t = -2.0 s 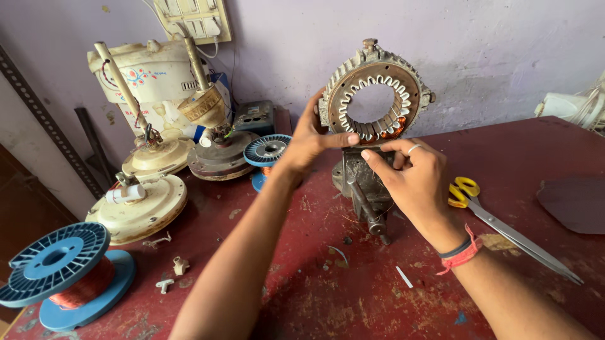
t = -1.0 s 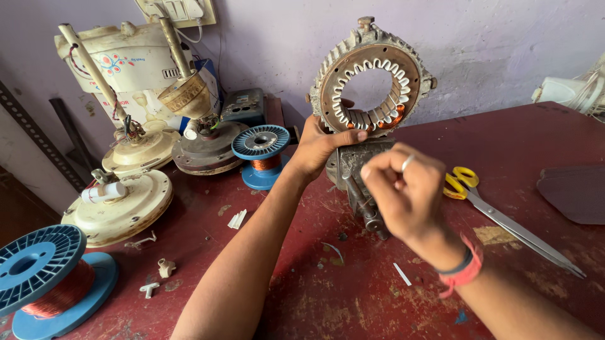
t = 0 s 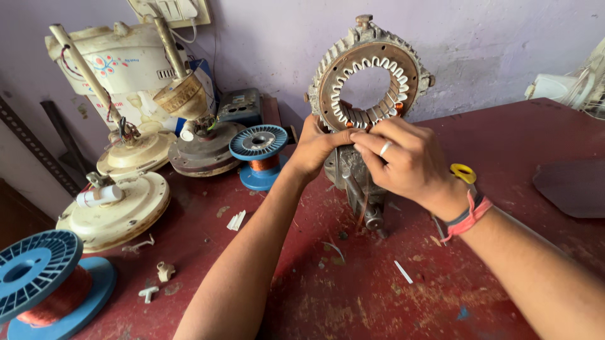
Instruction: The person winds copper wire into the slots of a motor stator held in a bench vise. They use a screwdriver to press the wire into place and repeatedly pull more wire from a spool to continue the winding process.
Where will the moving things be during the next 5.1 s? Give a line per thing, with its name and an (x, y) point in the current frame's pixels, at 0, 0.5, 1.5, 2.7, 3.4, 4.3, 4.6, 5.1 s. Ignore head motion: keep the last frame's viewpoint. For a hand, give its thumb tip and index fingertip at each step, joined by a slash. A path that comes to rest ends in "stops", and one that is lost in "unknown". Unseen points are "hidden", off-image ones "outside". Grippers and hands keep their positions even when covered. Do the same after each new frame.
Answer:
yellow-handled screwdriver: (439, 229) (439, 229) (439, 229) (485, 106) (481, 106) (475, 118) (473, 119) (468, 113)
thin copper wire strand: (365, 194) (349, 206) (314, 232) stops
left hand: (358, 134)/(358, 116) (358, 135)/(353, 110) (357, 138)/(356, 119) (361, 136)/(351, 99) (360, 135)/(353, 111) (360, 133)/(359, 116) stops
right hand: (362, 144)/(359, 138) (348, 260)/(380, 270) (423, 152)/(434, 153) (470, 111)/(480, 104) (463, 105)/(466, 110) (444, 116)/(466, 112) (445, 119)/(467, 115) (439, 113)/(461, 110)

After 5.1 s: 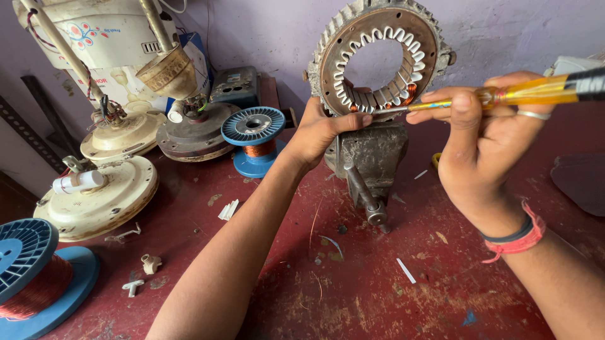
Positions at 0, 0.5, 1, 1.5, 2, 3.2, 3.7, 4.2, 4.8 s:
yellow-handled screwdriver: (495, 97) (502, 100) (518, 109) (522, 100) (536, 87) (509, 76) (499, 76) (497, 80) (497, 81)
right hand: (463, 96)/(489, 92) (471, 102)/(501, 97) (446, 105)/(482, 86) (441, 100)/(435, 103) (464, 89)/(455, 91) (430, 87)/(426, 92) (421, 88)/(422, 94) (431, 87)/(432, 93) (425, 87)/(428, 97)

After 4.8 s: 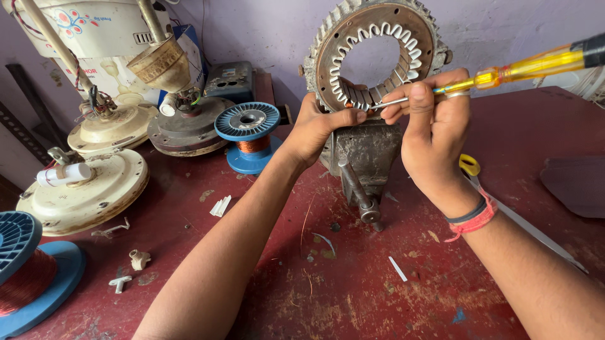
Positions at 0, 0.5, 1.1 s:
yellow-handled screwdriver: (490, 78) (489, 76) (493, 112)
right hand: (419, 85)/(421, 94) (416, 83)/(418, 96) (409, 105)/(410, 103)

